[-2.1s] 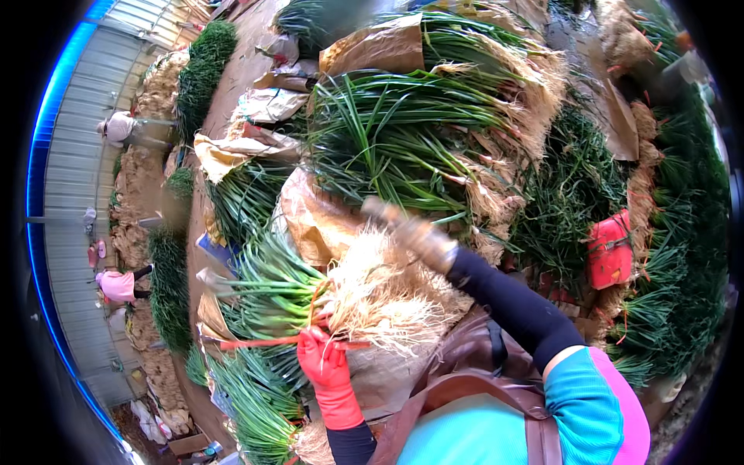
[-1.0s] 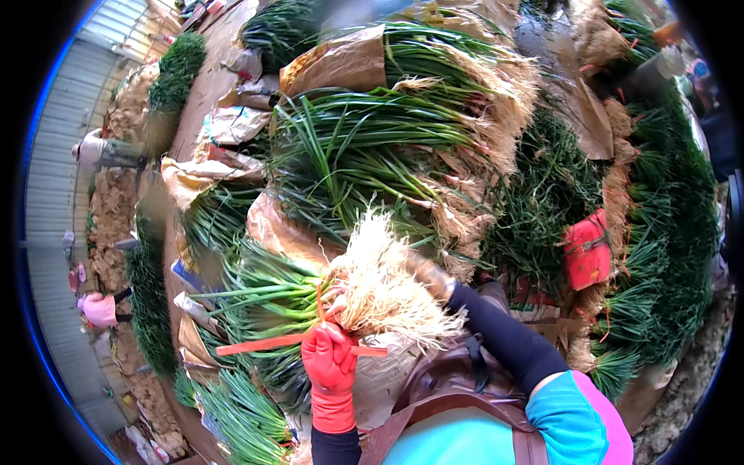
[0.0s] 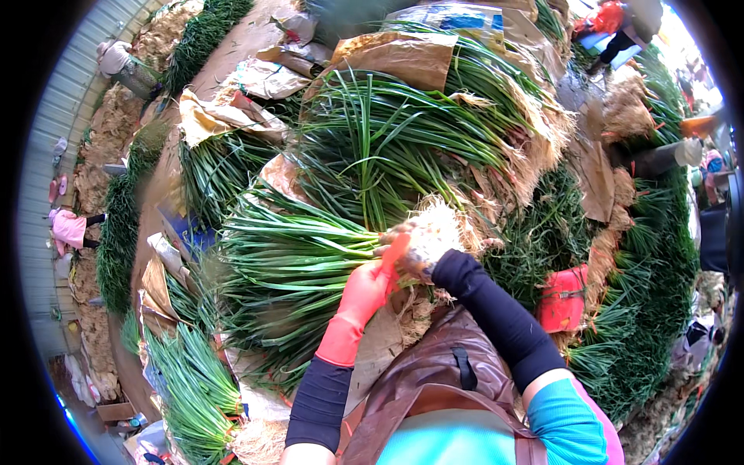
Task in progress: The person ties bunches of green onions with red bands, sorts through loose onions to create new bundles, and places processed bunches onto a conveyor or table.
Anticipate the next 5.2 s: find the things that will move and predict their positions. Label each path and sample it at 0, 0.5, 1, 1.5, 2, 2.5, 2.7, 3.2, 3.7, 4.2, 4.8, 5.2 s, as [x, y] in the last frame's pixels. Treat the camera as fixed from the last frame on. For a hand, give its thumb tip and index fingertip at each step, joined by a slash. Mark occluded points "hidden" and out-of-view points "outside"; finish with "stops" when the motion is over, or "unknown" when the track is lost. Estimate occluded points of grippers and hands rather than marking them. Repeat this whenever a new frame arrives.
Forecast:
large green onion bunch: [331, 258] [335, 259] [341, 257] [317, 265] [320, 253] [325, 250] [315, 251] [319, 247] [321, 248] [318, 249] [326, 254] [318, 253]
red plastic band: [393, 251] [379, 230] [375, 250] [367, 260] [366, 258] [374, 255] [365, 253] [373, 258] [381, 253] [368, 243] [373, 237] [372, 248]
left hand: [391, 264]/[396, 276] [394, 296]/[405, 303] [371, 258]/[381, 266] [385, 276]/[380, 274] [372, 260]/[379, 263] [356, 255]/[373, 255] [373, 250]/[380, 249] [363, 248]/[369, 249] [378, 245]/[380, 235] [360, 235]/[360, 234] [400, 284]/[370, 237] [381, 268]/[365, 236]
right hand: [392, 255]/[383, 246] [354, 182]/[359, 200] [381, 311]/[377, 304] [379, 224]/[378, 224] [366, 241]/[369, 239] [378, 259]/[382, 248] [355, 248]/[357, 243] [385, 246]/[387, 242] [385, 242]/[389, 239] [362, 226]/[368, 225] [358, 202]/[362, 214] [362, 282]/[363, 275]

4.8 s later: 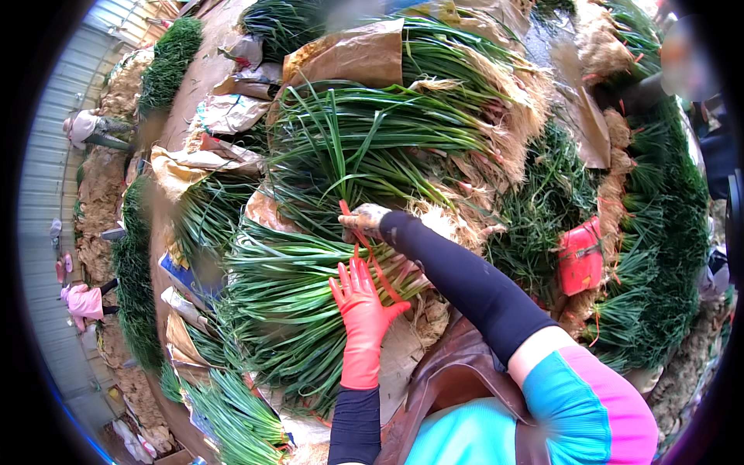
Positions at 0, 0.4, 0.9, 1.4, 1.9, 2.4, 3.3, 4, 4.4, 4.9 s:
large green onion bunch: [323, 285] [316, 282] [307, 278] [321, 270] [312, 256] [316, 263] [323, 268] [332, 269] [321, 260] [345, 266]
red plastic band: [367, 253] [365, 270] [355, 252] [371, 259] [366, 232] [370, 259] [374, 245] [372, 251] [377, 255] [383, 277]
left hand: [404, 296]/[362, 258] [382, 281]/[359, 254] [386, 289]/[358, 239] [374, 272]/[357, 237] [359, 250]/[347, 229] [362, 248]/[358, 228] [396, 250]/[391, 237] [396, 282]/[385, 265] [362, 245]/[357, 230] [359, 309]/[350, 286]
right hand: [343, 222]/[350, 233] [363, 308]/[363, 298] [350, 234]/[350, 241] [354, 305]/[367, 319] [318, 263]/[328, 260] [359, 315]/[379, 320] [391, 264]/[387, 260] [391, 239]/[389, 234] [365, 308]/[380, 313] [339, 350]/[357, 345]

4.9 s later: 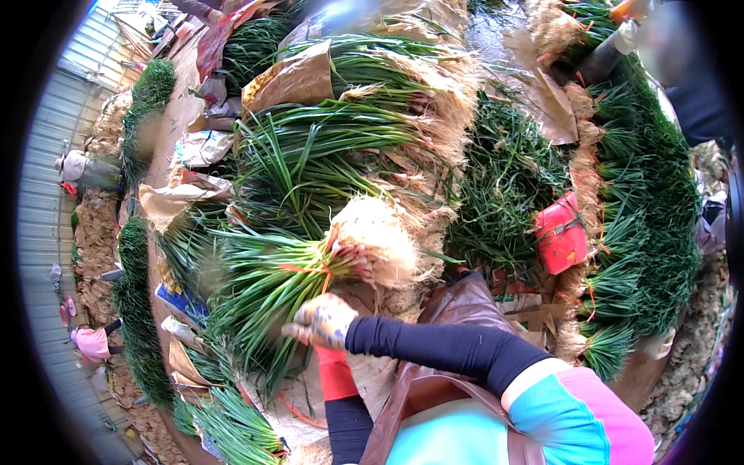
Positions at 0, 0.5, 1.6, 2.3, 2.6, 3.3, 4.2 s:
large green onion bunch: [296, 265] [284, 288] [284, 287] [311, 329] [316, 345] [332, 351] [329, 334]
red plastic band: [323, 267] [301, 302] hidden [363, 355] [394, 374] [415, 370] [417, 352]
left hand: [313, 302]/[305, 284] [303, 303]/[316, 274] [313, 310]/[323, 284] [362, 356]/[374, 340] [401, 373]/[394, 353] [417, 372]/[408, 357] [427, 364]/[415, 353]
right hand: [289, 335]/[309, 332] [403, 293]/[398, 269] [392, 271]/[385, 257] [375, 345]/[371, 341] [388, 344]/[393, 323] [347, 326]/[345, 316] [303, 336]/[298, 334]

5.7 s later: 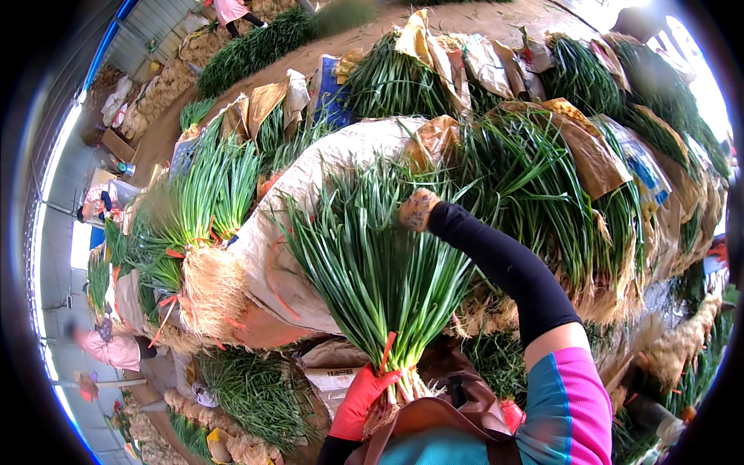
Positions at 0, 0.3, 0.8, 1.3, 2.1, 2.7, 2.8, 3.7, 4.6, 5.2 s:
large green onion bunch: [384, 285] [387, 282] [388, 288] [355, 282] [170, 219] [162, 246] [164, 244] [154, 242] [163, 254] [226, 222]
red plastic band: [395, 367] [387, 370] [393, 362] [354, 349] [179, 254] [178, 271] [179, 272] [168, 276] [182, 272] [261, 259]
green onion bunch: [160, 244] [160, 244] [160, 244] [160, 244] [160, 244] [160, 244] [160, 244] [160, 244] [160, 244] [183, 287]
yellow-brown sack: hidden hidden hidden hidden [264, 197] [264, 197] [264, 197] [263, 205] [282, 202] [212, 318]
green onion leaf: [407, 198] [564, 131] hidden hidden hidden hidden hidden hidden hidden hidden
left hand: [399, 375]/[394, 354] [387, 376]/[391, 361] [391, 369]/[397, 358] [354, 362]/[374, 347] [172, 255]/[186, 249] [172, 279]/[184, 270] [172, 281]/[186, 272] [160, 277]/[175, 268] [172, 280]/[186, 276] [208, 325]/[209, 332]
right hand: [418, 209]/[421, 209] [541, 175]/[550, 174] [430, 348]/[420, 341] [394, 321]/[387, 314] [192, 220]/[206, 219] [289, 251]/[291, 246] [302, 260]/[307, 255] [272, 253]/[277, 252] [271, 190]/[277, 184] [265, 179]/[270, 172]

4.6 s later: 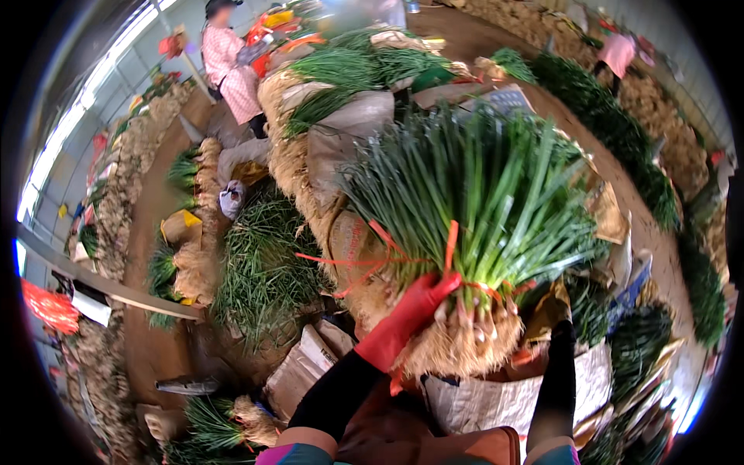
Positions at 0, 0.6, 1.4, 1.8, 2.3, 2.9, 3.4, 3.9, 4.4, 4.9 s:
large green onion bunch: [479, 227] [510, 258] [506, 263] [437, 242] [470, 276] [352, 346] [230, 412] outside outside [232, 440]
red plastic band: [471, 285] [499, 356] [481, 344] [387, 318] [432, 376] [382, 438] outside outside outside [251, 442]
green onion bunch: [401, 238] [403, 221] [414, 206] hidden hidden hidden hidden hidden hidden hidden
green onion bunch: [546, 250] hidden hidden [518, 265] hidden hidden hidden hidden hidden hidden
yellow-brown sack: [541, 316] [363, 249] [372, 252] [524, 301] [356, 188] [225, 335] [195, 451] [203, 432] [188, 414] [207, 392]
left hand: [456, 278]/[455, 276] [342, 232]/[331, 229] [392, 191]/[396, 193] [372, 187]/[377, 191] [376, 215]/[374, 220] [255, 356]/[259, 349] [218, 451]/[222, 449] outside outside outside/[228, 464]
right hand: [550, 297]/[554, 298] [561, 286]/[566, 285] [561, 277]/[565, 273] [553, 279]/[550, 275] [471, 321]/[477, 311] [407, 366]/[405, 356] [260, 414]/[262, 415] [200, 454]/[208, 450] [180, 431]/[185, 429] [212, 402]/[216, 399]

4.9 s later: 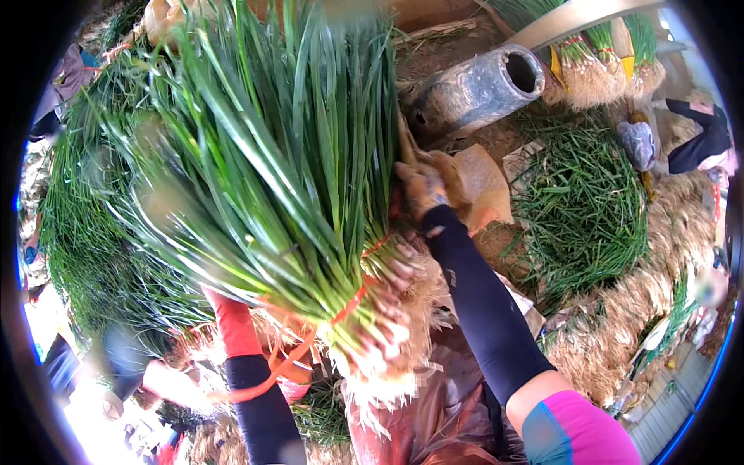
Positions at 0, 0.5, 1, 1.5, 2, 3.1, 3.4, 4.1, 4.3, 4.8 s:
large green onion bunch: [285, 209] [287, 225] [292, 225] [303, 211] [314, 201] [264, 243] [264, 243] [264, 242] [252, 256] [245, 248]
red plastic band: [346, 308] [341, 316] [341, 311] [340, 295] [364, 283] [289, 292] [289, 292] [281, 301] [269, 317] [259, 305]
green onion bunch: hidden hidden hidden hidden [265, 268] [236, 258] [243, 261] [229, 263] [203, 281] [190, 290]
green onion bunch: hidden hidden hidden hidden hidden [191, 300] [191, 299] [170, 315] stops
green onion bunch: [366, 192] [375, 204] [373, 211] [379, 205] hidden [301, 255] stops
green onion bunch: hidden [408, 165] [398, 169] hidden hidden [338, 186] [338, 186] [338, 186] [338, 186] [346, 184]
yellow-brown sack: [448, 180] [449, 179] [220, 283] [230, 288] [252, 284] [434, 195] stops
left hand: [212, 265]/[220, 254] [217, 256]/[224, 242] [298, 296]/[277, 272] [297, 275]/[262, 256] [351, 280]/[321, 251] [250, 313]/[246, 305] [249, 319]/[250, 315] [264, 293]/[233, 286] [252, 308]/[228, 293] [249, 304]/[214, 284]
right hand: [404, 174]/[404, 167] [475, 171]/[482, 157] [438, 210]/[453, 183] [402, 210]/[420, 178] [402, 224]/[411, 193] [273, 311]/[274, 294] [276, 314]/[277, 297] [305, 293]/[325, 251] [290, 313]/[304, 275] [356, 250]/[384, 218]

